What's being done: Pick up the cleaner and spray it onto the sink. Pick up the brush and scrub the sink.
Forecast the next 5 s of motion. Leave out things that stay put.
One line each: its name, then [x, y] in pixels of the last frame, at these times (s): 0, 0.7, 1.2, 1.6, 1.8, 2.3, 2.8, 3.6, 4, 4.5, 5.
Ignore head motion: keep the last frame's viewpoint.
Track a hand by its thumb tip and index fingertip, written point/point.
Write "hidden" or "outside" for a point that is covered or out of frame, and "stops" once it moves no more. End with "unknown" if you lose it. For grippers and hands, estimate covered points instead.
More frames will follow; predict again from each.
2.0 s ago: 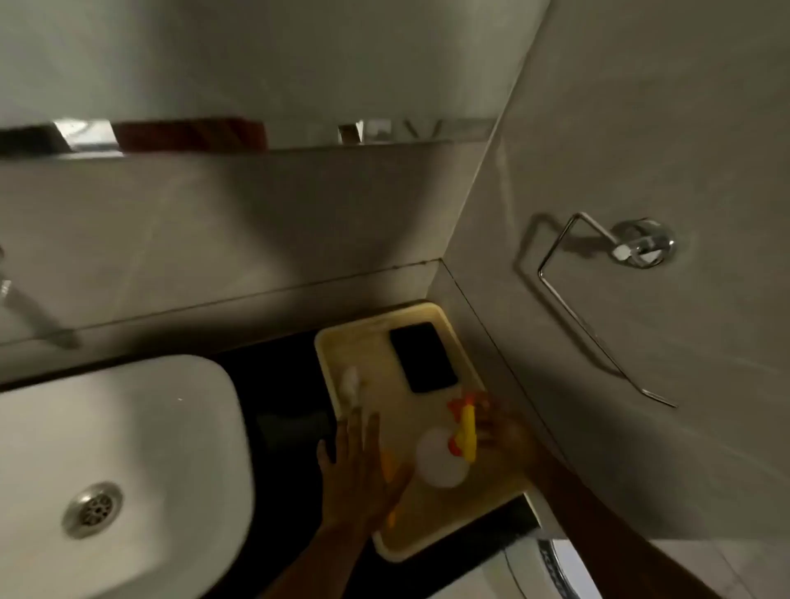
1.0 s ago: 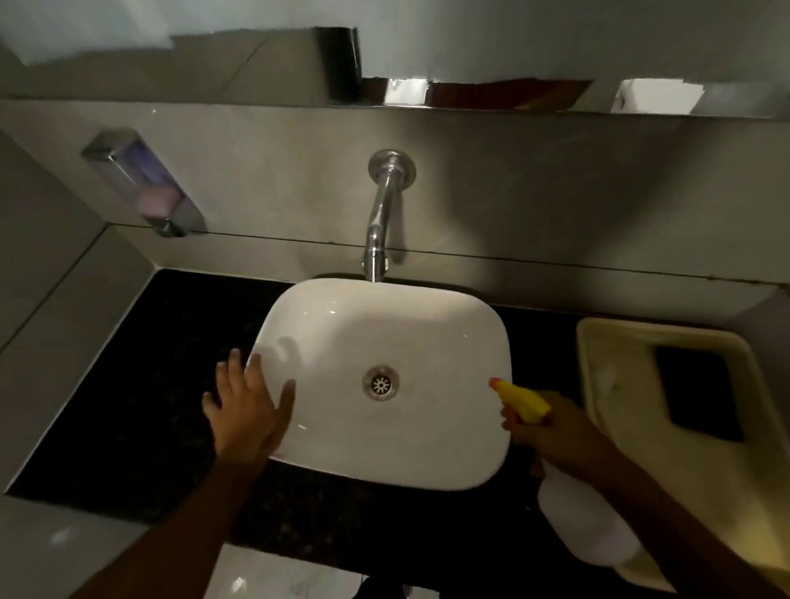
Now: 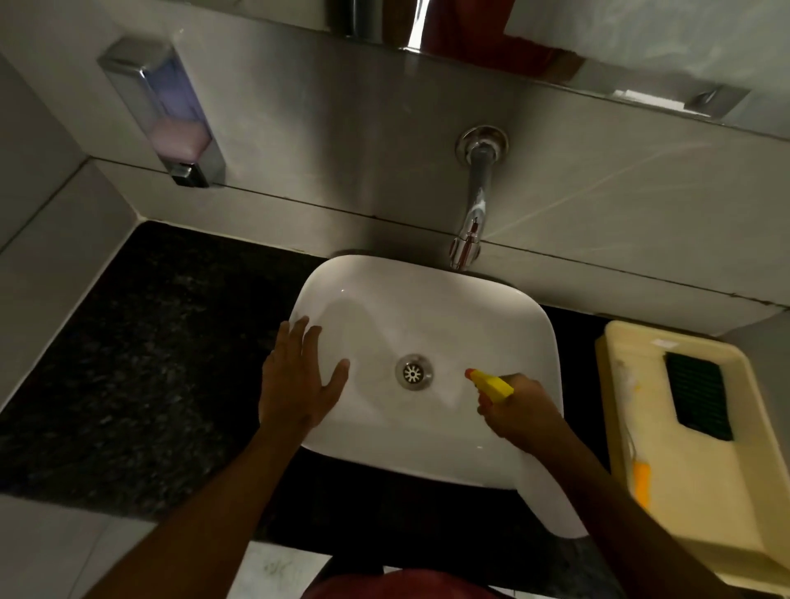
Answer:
white spray bottle with yellow and red trigger: [539, 475] [574, 384] [568, 387] [565, 390] [430, 344] [556, 438] [720, 459] [753, 508] stops
white brush with orange handle: [633, 445] [633, 445] [633, 445] [633, 445] [633, 445] [633, 445] [633, 445] [633, 445] [641, 443] [700, 403] [497, 366]
left hand: [348, 359]/[316, 329] [348, 361]/[316, 333] [349, 359]/[317, 335] [349, 360]/[318, 334] [349, 361]/[318, 335] [347, 364]/[315, 337] [644, 418]/[611, 376] [674, 495]/[638, 454] [674, 492]/[635, 443] [389, 354]/[358, 326] [347, 377]/[324, 347]
right hand: [478, 387]/[471, 391] [482, 353]/[491, 342] [471, 351]/[481, 341] [463, 363]/[470, 345] [421, 362]/[423, 346] [517, 355]/[506, 335] [756, 436]/[760, 406] [743, 550]/[771, 547] [640, 474]/[647, 485] [713, 437]/[686, 432] [510, 390]/[521, 383]

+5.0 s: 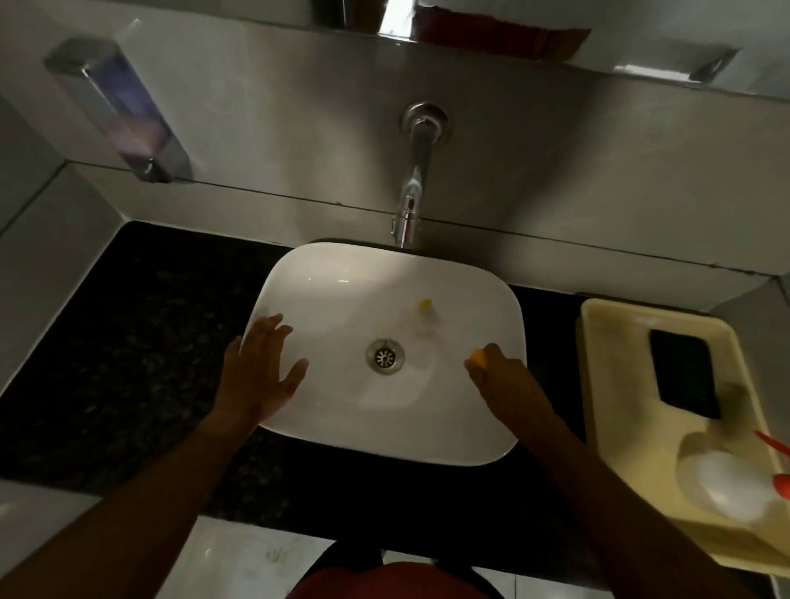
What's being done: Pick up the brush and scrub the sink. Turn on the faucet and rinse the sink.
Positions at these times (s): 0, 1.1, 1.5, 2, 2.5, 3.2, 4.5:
white brush with orange handle: [459, 346] [439, 370] [389, 356] [475, 394] [431, 425] [439, 367] [433, 371]
left hand: [304, 360]/[286, 333] [297, 355]/[281, 330] [300, 356]/[282, 331] [298, 354]/[282, 330] [304, 352]/[288, 328] [298, 352]/[285, 331] [433, 140]/[406, 155]
right hand: [469, 369]/[483, 361] [455, 385]/[472, 393] [394, 369]/[413, 371] [486, 408]/[517, 410] [443, 444]/[460, 451] [448, 376]/[469, 389] [452, 385]/[430, 404]

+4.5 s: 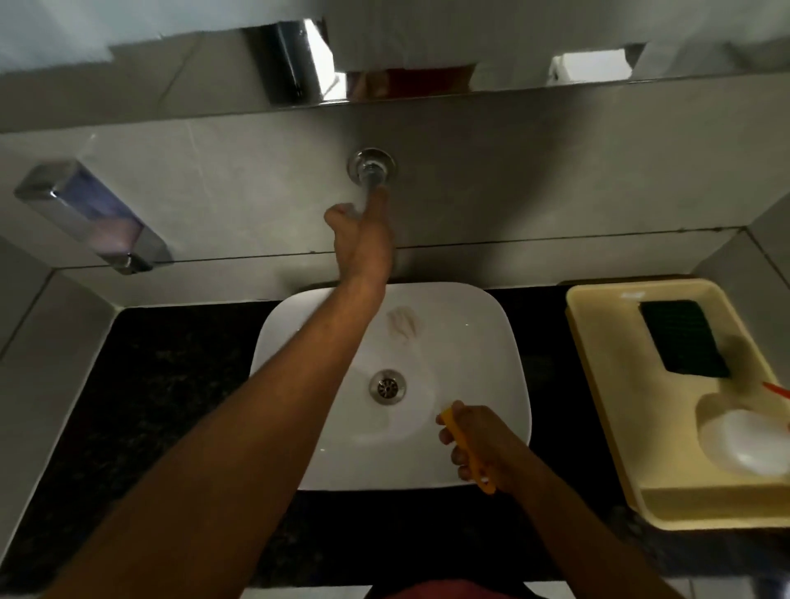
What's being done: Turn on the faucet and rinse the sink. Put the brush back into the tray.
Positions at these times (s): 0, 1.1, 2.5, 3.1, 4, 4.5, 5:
white brush with orange handle: [434, 393] [431, 399] [423, 403] [423, 415] [432, 387] [583, 373] [656, 397]
left hand: [377, 184]/[358, 201] [389, 223]/[367, 200] [392, 217]/[367, 200] [391, 218]/[367, 199] [392, 266]/[326, 202] [490, 336]/[455, 303] [653, 452]/[621, 405]
right hand: [454, 403]/[437, 427] [448, 401]/[453, 428] [435, 402]/[430, 432] [434, 417]/[426, 450] [451, 401]/[458, 432] [604, 406]/[601, 395] [670, 437]/[676, 411]

